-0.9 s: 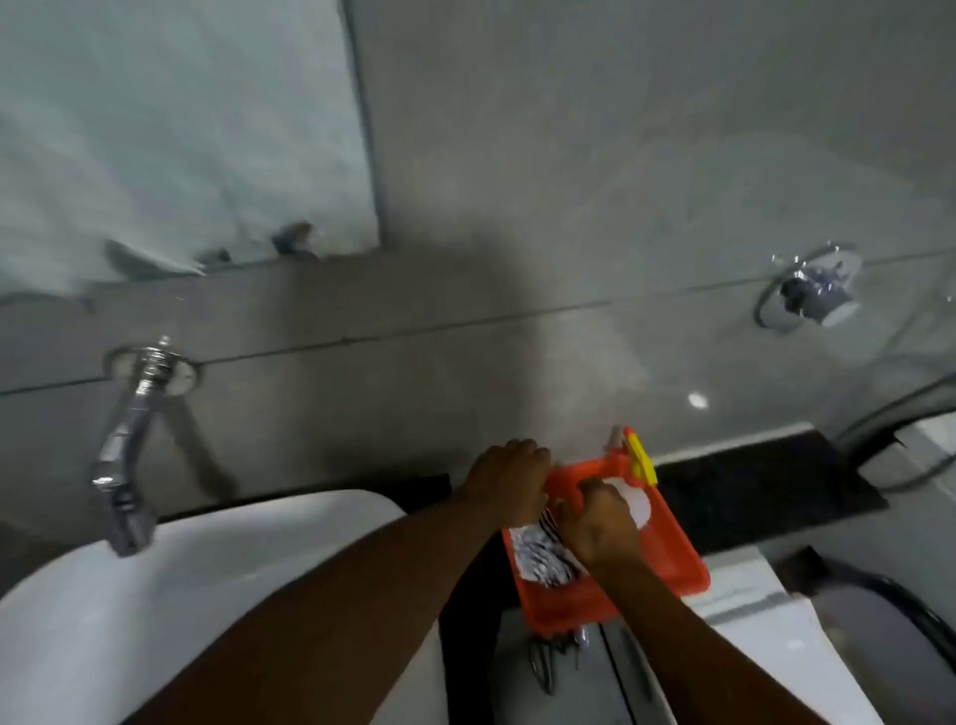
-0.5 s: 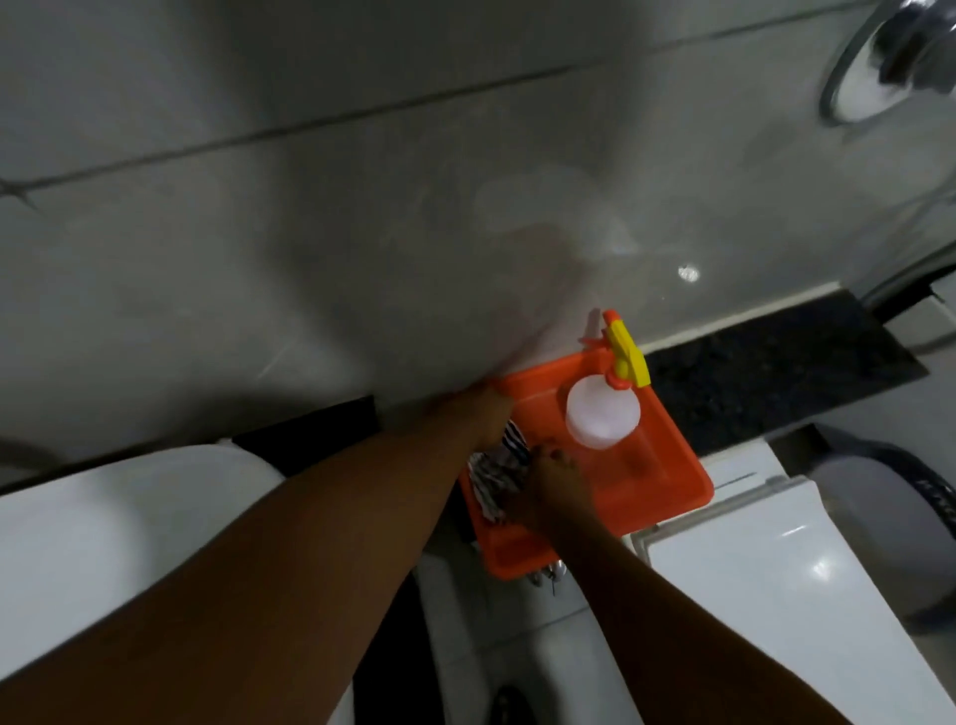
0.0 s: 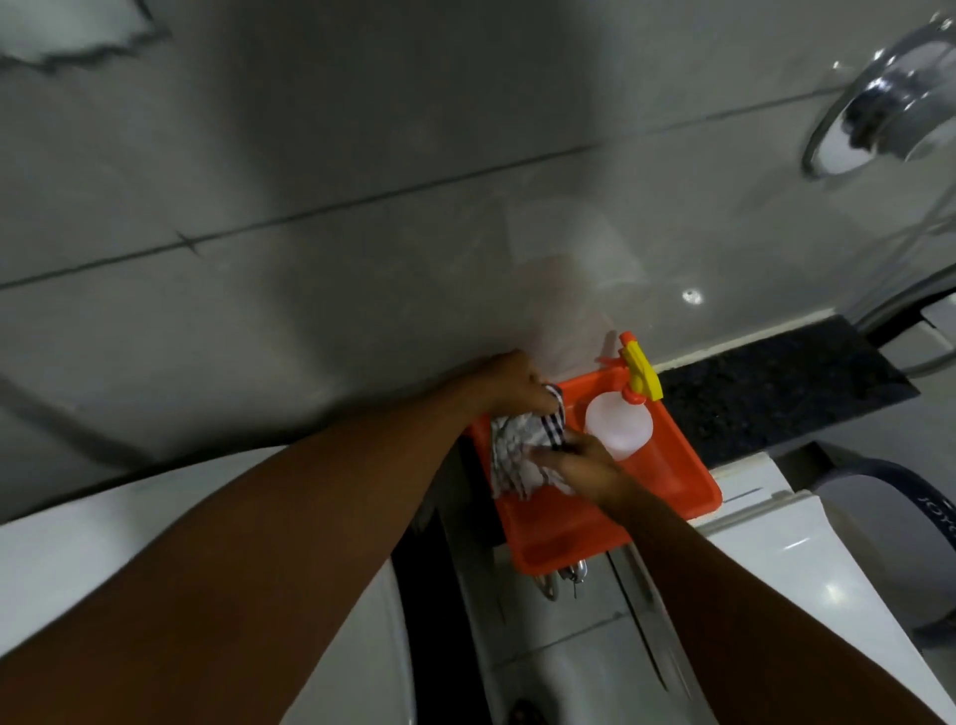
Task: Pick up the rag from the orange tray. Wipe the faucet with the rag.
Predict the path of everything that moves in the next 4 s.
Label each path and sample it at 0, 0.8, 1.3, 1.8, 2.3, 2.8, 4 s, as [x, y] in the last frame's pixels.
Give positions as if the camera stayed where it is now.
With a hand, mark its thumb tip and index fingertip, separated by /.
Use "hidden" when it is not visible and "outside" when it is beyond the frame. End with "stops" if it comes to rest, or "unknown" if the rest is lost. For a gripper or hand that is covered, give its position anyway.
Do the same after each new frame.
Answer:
black-and-white checkered rag: [527, 445] outside outside outside outside outside outside
left hand: [552, 411]/[532, 410] outside outside outside outside outside outside
right hand: [525, 452]/[525, 443] outside outside [123, 258]/[4, 157] [89, 253]/outside [74, 256]/outside [90, 265]/outside

